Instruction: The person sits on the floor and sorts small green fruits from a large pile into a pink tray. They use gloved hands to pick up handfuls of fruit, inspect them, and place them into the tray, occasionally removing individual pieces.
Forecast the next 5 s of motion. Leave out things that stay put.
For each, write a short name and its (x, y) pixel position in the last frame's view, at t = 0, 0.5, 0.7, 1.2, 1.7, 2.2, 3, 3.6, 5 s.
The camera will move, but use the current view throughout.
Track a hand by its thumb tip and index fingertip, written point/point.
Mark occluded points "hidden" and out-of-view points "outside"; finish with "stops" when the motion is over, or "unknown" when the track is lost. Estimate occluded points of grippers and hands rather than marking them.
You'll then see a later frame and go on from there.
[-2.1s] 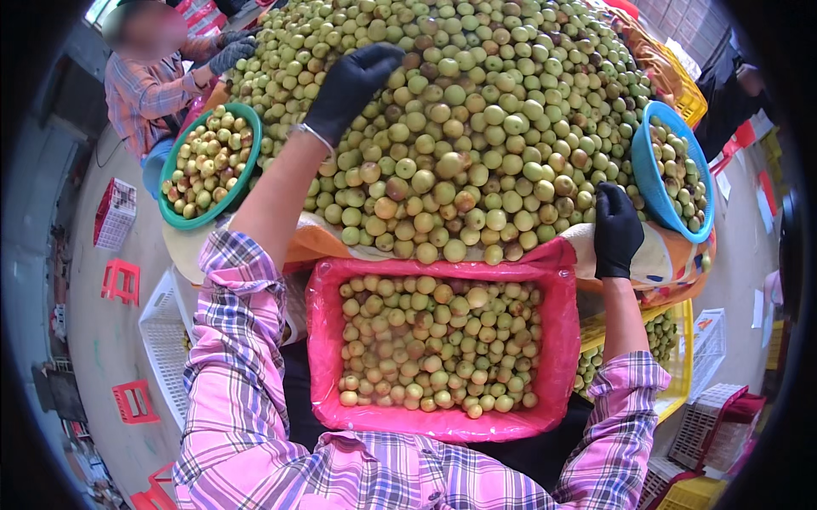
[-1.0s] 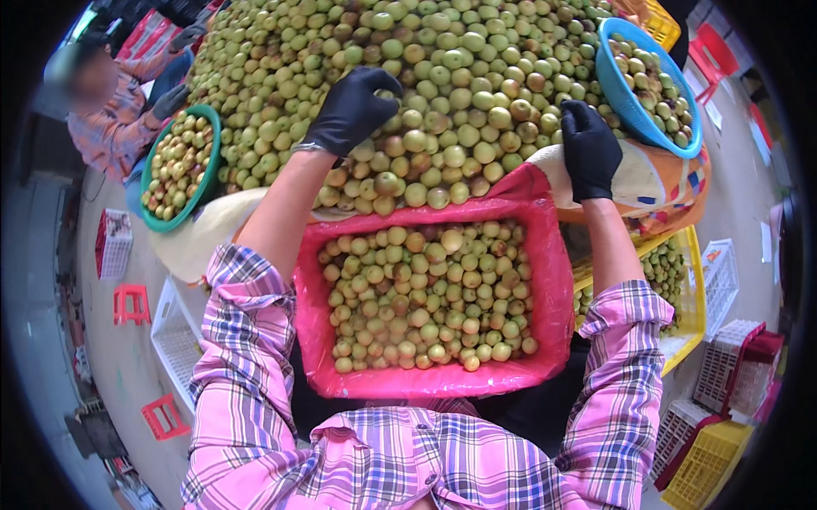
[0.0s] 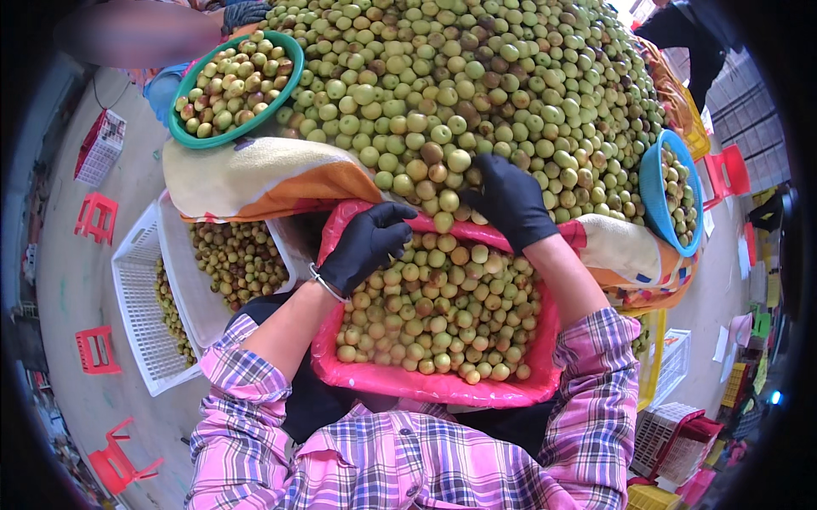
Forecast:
handful of yellow-brown fruits: hidden (533, 112) (523, 121) (500, 141) hidden hidden (465, 211) (455, 224) hidden
yellow-green round fruit: hidden hidden hidden hidden hidden (410, 161) (428, 172) (440, 201) hidden
left hand: (410, 231)/(415, 217) (421, 242)/(428, 229) (429, 248)/(436, 235) (392, 198)/(393, 180) (419, 201)/(412, 173) (410, 168)/(423, 152) (435, 198)/(443, 150) (397, 166)/(398, 120) (369, 134)/(365, 111)
right hand: (465, 191)/(478, 168) (540, 116)/(528, 105) (498, 114)/(498, 108) (494, 143)/(489, 129) (543, 126)/(535, 128) (518, 104)/(524, 85) (419, 213)/(431, 184) (488, 205)/(457, 178) (638, 131)/(644, 114)

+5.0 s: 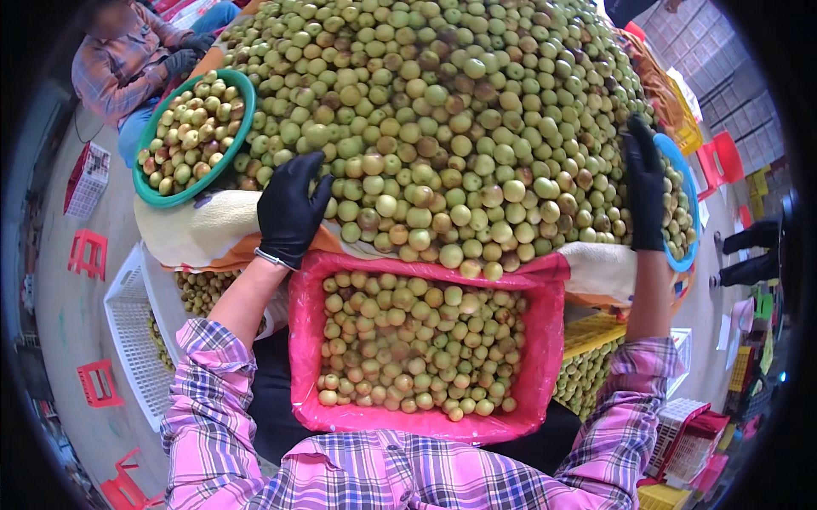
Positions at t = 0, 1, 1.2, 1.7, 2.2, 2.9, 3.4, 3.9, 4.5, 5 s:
left hand: (327, 178)/(319, 154) (344, 186)/(321, 143) (350, 188)/(326, 141) (351, 189)/(327, 141) (349, 191)/(330, 144) (347, 191)/(331, 144) (349, 192)/(334, 146) (341, 193)/(326, 147) stops
right hand: (626, 142)/(631, 121) (353, 124)/(364, 109) (338, 67)/(346, 52) (314, 86)/(333, 68) outside (382, 52)/(388, 46) (357, 34)/(368, 30) (454, 80)/(461, 55) (643, 124)/(651, 118) (498, 48)/(520, 43)

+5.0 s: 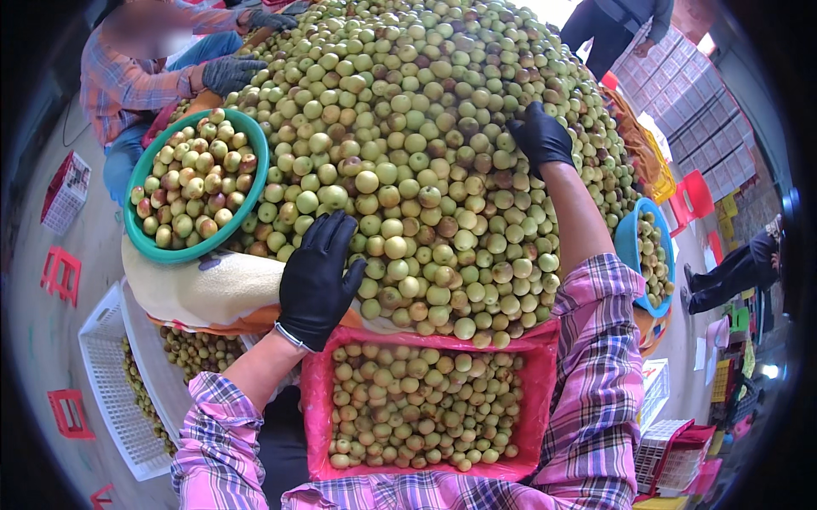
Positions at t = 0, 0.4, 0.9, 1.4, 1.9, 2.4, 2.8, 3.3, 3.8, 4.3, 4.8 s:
handful of reddish-green fruits: hidden hidden (526, 130) hidden hidden hidden hidden hidden (399, 243) (456, 455) (467, 455)
red-blushed yellow fruit: hidden hidden hidden hidden hidden hidden hidden (341, 151) (360, 198) (435, 421) (431, 409)
left hand: (361, 262)/(353, 219) (362, 262)/(354, 219) (361, 262)/(353, 219) (367, 268)/(358, 221) (367, 263)/(358, 218) (368, 264)/(359, 221) (371, 264)/(361, 219) (371, 265)/(360, 218) (357, 259)/(351, 213) (434, 457)/(443, 411) (432, 433)/(441, 394)
right hand: (509, 121)/(528, 116) (500, 127)/(509, 120) (527, 138)/(522, 117) (445, 84)/(449, 81) (468, 141)/(469, 137) (355, 103)/(348, 94) (345, 133)/(340, 117) (349, 141)/(337, 129) (363, 200)/(352, 212) (455, 423)/(423, 423) (475, 421)/(436, 430)

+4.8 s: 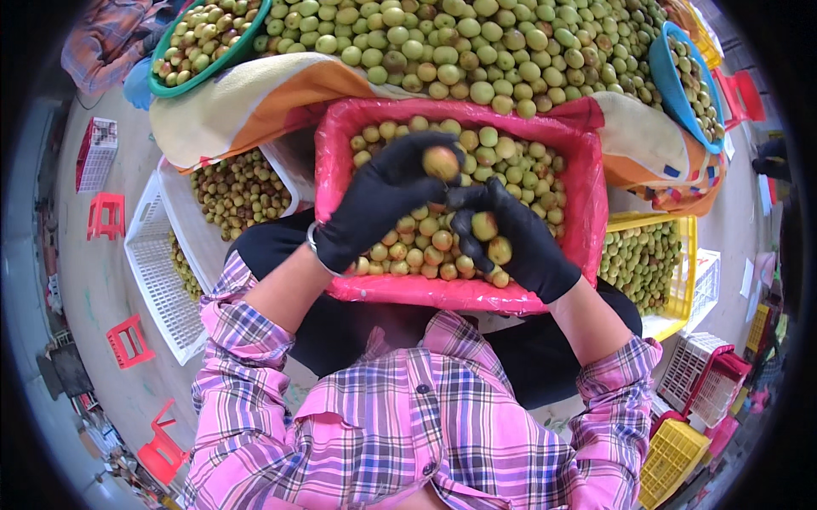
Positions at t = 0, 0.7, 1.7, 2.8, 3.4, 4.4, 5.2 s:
handful of reddish-green fruits: (492, 237) (594, 151) (640, 186) (651, 176) (652, 168) (647, 166) (643, 163)
left hand: (440, 187)/(447, 137) (206, 200)/(192, 185) (412, 158)/(415, 135) (203, 202)/(195, 180) (438, 174)/(441, 119) (475, 276)/(498, 268) (351, 273)/(373, 265)
right hand: (495, 183)/(453, 202) (599, 124)/(571, 114) (635, 170)/(626, 154) (654, 154)/(641, 137) (650, 162)/(645, 142) (635, 162)/(636, 145) (636, 161)/(632, 142)

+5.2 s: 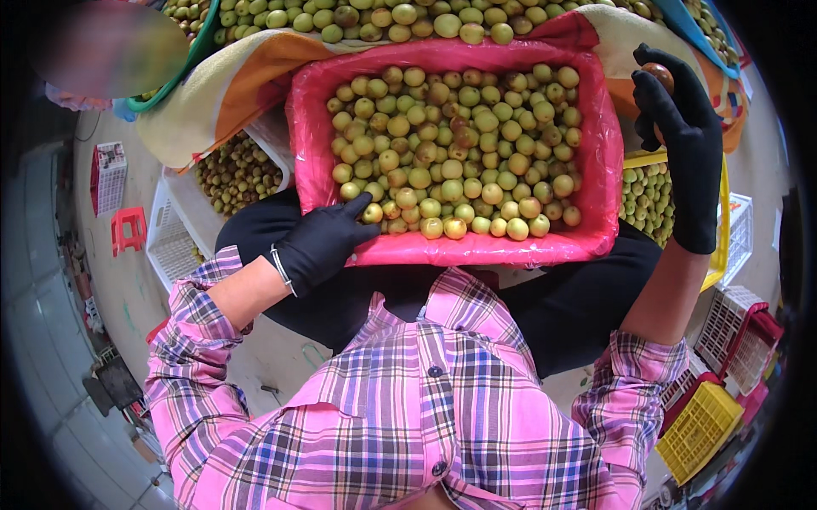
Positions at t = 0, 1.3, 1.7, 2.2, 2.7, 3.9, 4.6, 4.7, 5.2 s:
left hand: (355, 241)/(377, 230) (411, 95)/(422, 86) (440, 110)/(451, 102) (494, 80)/(497, 60) (565, 115)/(584, 87) (418, 190)/(433, 162) (441, 219)/(441, 200) (435, 211)/(435, 191) (448, 172)/(463, 155)
right hand: (647, 80)/(639, 59) (629, 77)/(627, 60) (627, 75)/(629, 58) (631, 75)/(636, 62) stops

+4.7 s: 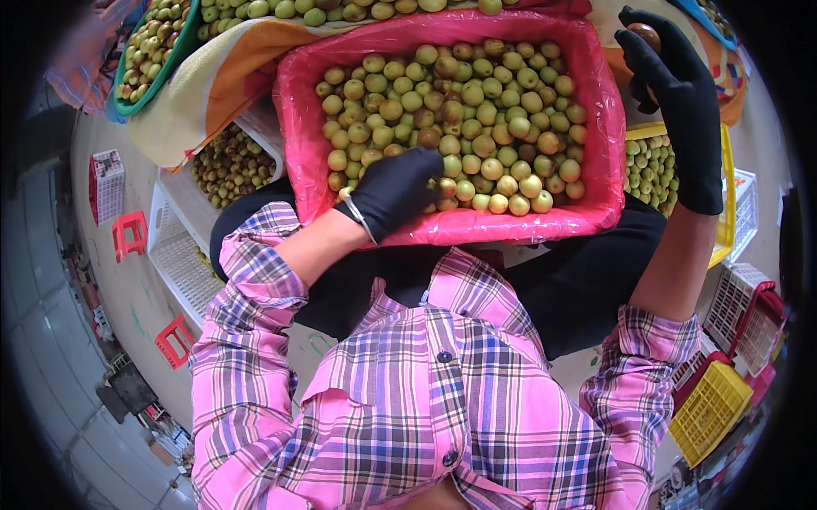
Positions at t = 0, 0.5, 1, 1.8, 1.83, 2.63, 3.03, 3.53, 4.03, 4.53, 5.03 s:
handful of reddish-green fruits: (642, 41) (640, 39) (642, 40) (597, 46) (607, 42) (667, 87) (705, 95) hidden hidden hidden hidden
left hand: (434, 190)/(432, 170) (444, 148)/(458, 130) (453, 208)/(463, 203) (305, 99)/(310, 74) (299, 94)/(302, 71) (342, 111)/(347, 109) (346, 105)/(354, 112) (343, 92)/(342, 81) (338, 44)/(333, 11) (358, 47)/outside (365, 47)/outside
right hand: (633, 43)/(629, 22) (629, 41)/(623, 18) (633, 42)/(628, 21) (572, 43)/(575, 41) (584, 37)/(585, 38) (648, 31)/(638, 28) (712, 54)/(697, 42) unknown

